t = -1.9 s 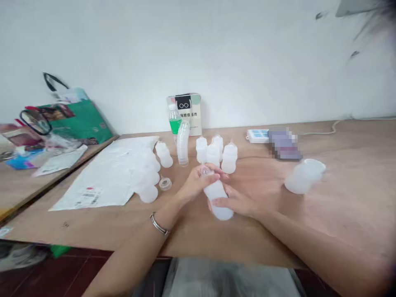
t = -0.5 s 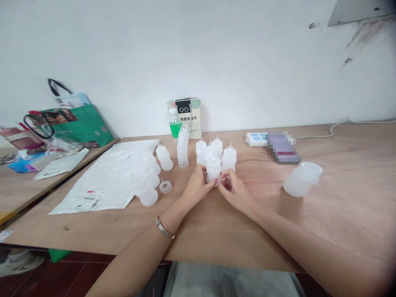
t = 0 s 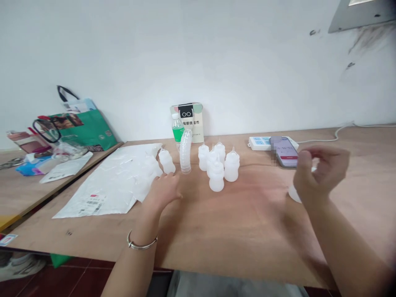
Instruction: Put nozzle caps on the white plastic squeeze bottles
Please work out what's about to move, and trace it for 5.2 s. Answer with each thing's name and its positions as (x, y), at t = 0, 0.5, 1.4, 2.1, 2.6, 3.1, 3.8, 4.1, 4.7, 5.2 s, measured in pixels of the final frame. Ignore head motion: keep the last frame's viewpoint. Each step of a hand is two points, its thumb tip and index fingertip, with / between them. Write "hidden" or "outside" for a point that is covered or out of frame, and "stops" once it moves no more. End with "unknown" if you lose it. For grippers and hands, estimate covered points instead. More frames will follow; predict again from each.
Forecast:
white plastic squeeze bottle: (297, 190) (297, 186) (216, 199) (215, 199) (218, 195) (221, 197) (221, 198) (223, 216) (236, 231) (223, 214)
translucent nozzle cap: hidden hidden (189, 198) (207, 186) (214, 180) (221, 185) (220, 188) (214, 190) (211, 197) (213, 190)
left hand: (179, 194)/(179, 184) (165, 188)/(170, 191) (189, 202)/(188, 194) (220, 201)/(212, 188) (218, 195)/(225, 183) (220, 208)/(221, 173) (216, 205)/(221, 177) (227, 209)/(222, 192) (229, 212)/(240, 208) (184, 174)/(215, 171)
right hand: (303, 153)/(303, 150) (284, 156)/(292, 162) (209, 213)/(209, 198) (209, 212)/(205, 189) (210, 209)/(206, 190) (213, 210)/(210, 194) (213, 213)/(211, 197) (216, 228)/(213, 221) (240, 238)/(225, 241) (221, 223)/(213, 219)

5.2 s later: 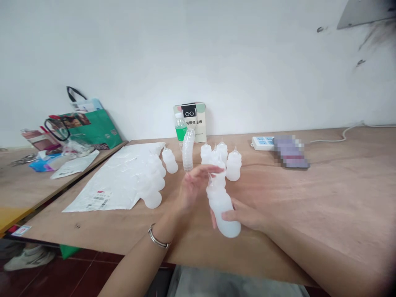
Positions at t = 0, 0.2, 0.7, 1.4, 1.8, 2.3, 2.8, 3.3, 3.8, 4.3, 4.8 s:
white plastic squeeze bottle: (219, 173) (219, 173) (219, 173) (219, 173) (219, 173) (219, 173) (219, 173) (219, 173) (219, 173) (217, 174) (217, 183)
white plastic squeeze bottle: (224, 212) (224, 199) (220, 201) (219, 196) (219, 199) (219, 199) (222, 203) (263, 169) (298, 226) stops
translucent nozzle cap: (215, 188) (226, 182) (220, 187) (218, 181) (219, 186) (218, 188) (222, 196) (272, 158) (330, 242) stops
clear plastic cover cap: hidden hidden (191, 130) (219, 179) (222, 185) (218, 187) (223, 196) (273, 154) (344, 247) stops
clear plastic cover cap: hidden hidden hidden hidden hidden hidden hidden (190, 139) (183, 134) (192, 154) (206, 160)
left hand: (186, 172)/(217, 170) (186, 150)/(194, 148) (195, 131)/(188, 128) (217, 186)/(221, 171) (231, 207)/(225, 178) (226, 200)/(223, 179) (230, 207)/(230, 183) (197, 137)/(186, 127) (192, 132)/(183, 124) (200, 155)/(193, 143) (210, 164)/(208, 148)
right hand: (222, 220)/(214, 217) (217, 209)/(215, 200) (213, 213)/(214, 201) (211, 214)/(208, 195) (214, 213)/(208, 198) (213, 212)/(210, 200) (216, 213)/(211, 194) (249, 168)/(262, 163) (273, 175)/(286, 166) (211, 178)/(224, 166) (210, 189)/(215, 175)

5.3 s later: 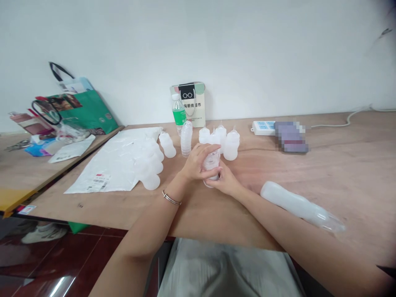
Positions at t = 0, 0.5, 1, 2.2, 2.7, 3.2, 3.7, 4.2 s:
white plastic squeeze bottle: (212, 171) (212, 172) (210, 171) (212, 170) (213, 169) (214, 167) (225, 172) (271, 160)
white plastic squeeze bottle: (291, 202) (291, 202) (291, 202) hidden (262, 152) (258, 147) stops
clear plastic cover cap: (333, 223) (333, 223) (333, 223) hidden (274, 138) (268, 131) (264, 132) (264, 132)
clear plastic cover cap: (212, 158) (212, 160) (210, 159) (212, 156) (212, 154) (214, 155) (226, 161) (280, 146)
left hand: (222, 169)/(222, 148) (222, 174)/(219, 149) (219, 169)/(214, 147) (222, 173)/(214, 142) (223, 174)/(214, 142) (224, 176)/(214, 161) (228, 188)/(228, 166) (198, 150)/(195, 140)

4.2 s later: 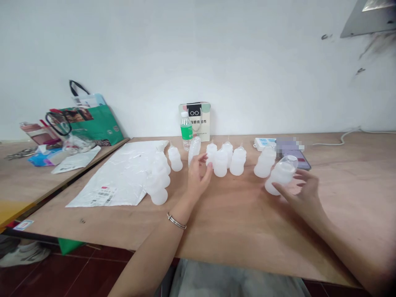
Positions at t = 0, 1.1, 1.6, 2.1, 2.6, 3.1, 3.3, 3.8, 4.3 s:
white plastic squeeze bottle: (220, 163) (220, 179) (231, 193) (231, 186) (226, 184) (226, 183) (226, 182) (228, 180) (233, 177)
clear plastic cover cap: hidden (195, 143) (231, 171) (232, 173) (226, 169) (226, 170) (225, 169) (228, 164) (240, 165)
left hand: (210, 164)/(208, 155) (201, 143)/(194, 136) (231, 177)/(230, 157) (237, 186)/(239, 164) (231, 166)/(230, 163) (232, 168)/(230, 164) (229, 168)/(228, 163) (234, 177)/(227, 157) (239, 190)/(237, 177)
right hand: (280, 184)/(296, 168) (216, 188)/(219, 180) (224, 205)/(222, 188) (224, 197)/(224, 182) (220, 193)/(222, 185) (223, 190)/(226, 175) (222, 190)/(226, 173) (224, 193)/(223, 184) (224, 193)/(223, 181)

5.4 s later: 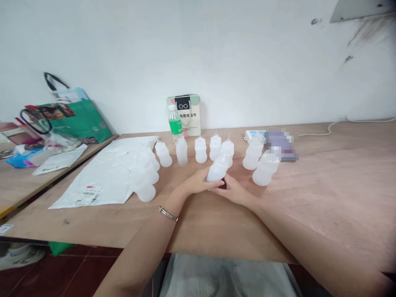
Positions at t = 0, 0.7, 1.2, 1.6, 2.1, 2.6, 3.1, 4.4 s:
white plastic squeeze bottle: (218, 171) (218, 171) (218, 171) (221, 168) (225, 167) (233, 165) (238, 162) (238, 163)
clear plastic cover cap: (226, 158) (226, 158) (226, 158) (223, 154) (227, 153) (236, 152) (241, 149) (242, 149)
right hand: (210, 187)/(209, 175) (210, 187)/(209, 175) (211, 188)/(210, 176) (219, 181)/(223, 173) (219, 179)/(227, 164) (226, 173)/(238, 157) (234, 170)/(250, 152) (222, 183)/(218, 174)

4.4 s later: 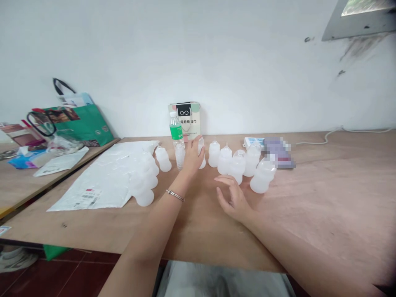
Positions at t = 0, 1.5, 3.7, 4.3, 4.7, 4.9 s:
white plastic squeeze bottle: (201, 157) (213, 188) (199, 159) (204, 157) stops
clear plastic cover cap: (200, 143) (206, 172) (198, 149) (203, 144) (203, 144) hidden
clear plastic cover cap: hidden hidden hidden hidden (171, 144) (202, 132)
left hand: (205, 146)/(203, 136) (208, 178)/(207, 161) (206, 164)/(194, 146) (202, 154)/(190, 141) (179, 142)/(170, 135) (209, 130)/(203, 118)
right hand: (220, 189)/(216, 180) (206, 195)/(209, 178) (209, 191)/(210, 180) (210, 192)/(209, 183) stops

